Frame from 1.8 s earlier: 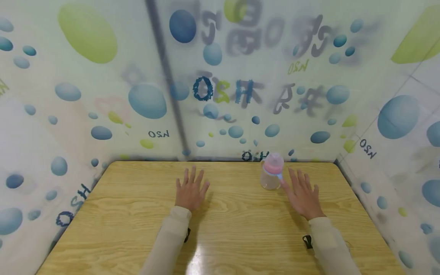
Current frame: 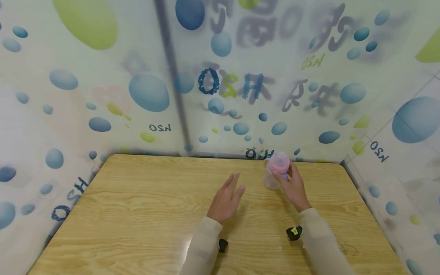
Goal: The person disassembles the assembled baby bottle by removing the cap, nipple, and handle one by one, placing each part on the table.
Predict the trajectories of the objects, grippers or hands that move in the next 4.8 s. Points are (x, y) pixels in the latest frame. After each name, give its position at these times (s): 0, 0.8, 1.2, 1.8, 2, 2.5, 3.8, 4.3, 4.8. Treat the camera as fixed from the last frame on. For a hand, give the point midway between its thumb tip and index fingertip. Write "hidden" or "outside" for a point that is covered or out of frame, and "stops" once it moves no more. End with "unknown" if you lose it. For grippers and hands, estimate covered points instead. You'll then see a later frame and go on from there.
clear baby bottle body: (273, 179) (264, 184) (258, 186) (253, 188) (250, 188) (247, 190) (246, 192) (243, 191) (242, 190)
clear dome bottle cap: (280, 160) (274, 164) (271, 166) (268, 167) (267, 168) (265, 171) (267, 175) (278, 170) (285, 174)
nipple with pink collar: (278, 165) (272, 169) (268, 171) (264, 173) (263, 173) (261, 176) (260, 182) (257, 180) (255, 177)
blue bottle handle ring: (277, 171) (269, 175) (264, 176) (260, 178) (258, 179) (255, 181) (255, 186) (252, 185) (251, 183)
left hand: (238, 179) (245, 183) (248, 186) (248, 186) (248, 185) (246, 185) (247, 190) (243, 188) (241, 187)
right hand: (276, 165) (269, 170) (266, 173) (261, 175) (260, 175) (257, 176) (262, 175) (273, 171) (281, 174)

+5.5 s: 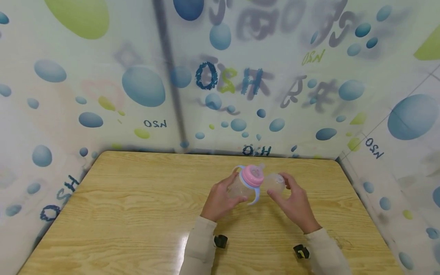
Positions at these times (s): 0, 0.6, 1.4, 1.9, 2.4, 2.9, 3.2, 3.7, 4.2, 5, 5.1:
clear dome bottle cap: (275, 183) (271, 192) (269, 200) (268, 201) (268, 202) (268, 204) (268, 204) hidden hidden hidden hidden
right hand: (270, 183) (264, 190) (262, 199) (263, 201) (263, 199) (266, 177) (262, 174) (254, 176) stops

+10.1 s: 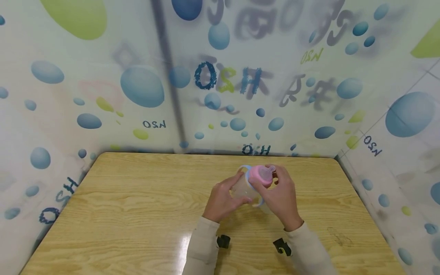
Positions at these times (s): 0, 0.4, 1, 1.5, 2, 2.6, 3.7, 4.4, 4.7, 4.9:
nipple with pink collar: (262, 176) (261, 175) (263, 175) (264, 175) (266, 174) (280, 171) (286, 183) (287, 191) (286, 194) (286, 196)
right hand: (254, 175) (252, 174) (254, 174) (254, 174) (258, 171) (272, 168) (278, 180) (280, 188) (280, 191) (279, 193)

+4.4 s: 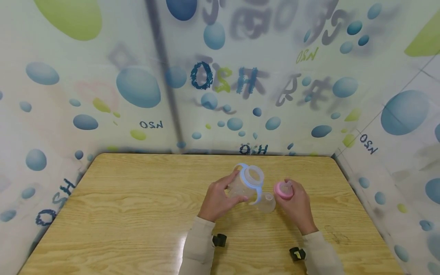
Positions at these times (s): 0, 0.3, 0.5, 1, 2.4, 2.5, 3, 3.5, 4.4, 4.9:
nipple with pink collar: (284, 190) (283, 193) (283, 195) (283, 198) (281, 202) stops
right hand: (277, 187) (277, 190) (276, 192) (276, 196) (277, 192) (276, 191) (270, 188) (261, 190) (256, 193) (253, 193)

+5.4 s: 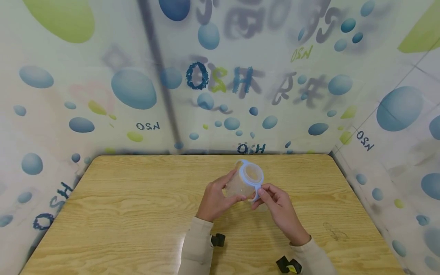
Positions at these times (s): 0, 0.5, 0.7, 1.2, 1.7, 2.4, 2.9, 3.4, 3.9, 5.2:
blue bottle handle ring: (252, 174) (263, 166) (271, 162) (280, 163) (281, 170) (283, 176) (285, 180) (284, 183) (284, 185) (289, 190)
right hand: (253, 192) (263, 186) (268, 184) (279, 181) (285, 183) (289, 187) (289, 190) (290, 192) (290, 195) (261, 179)

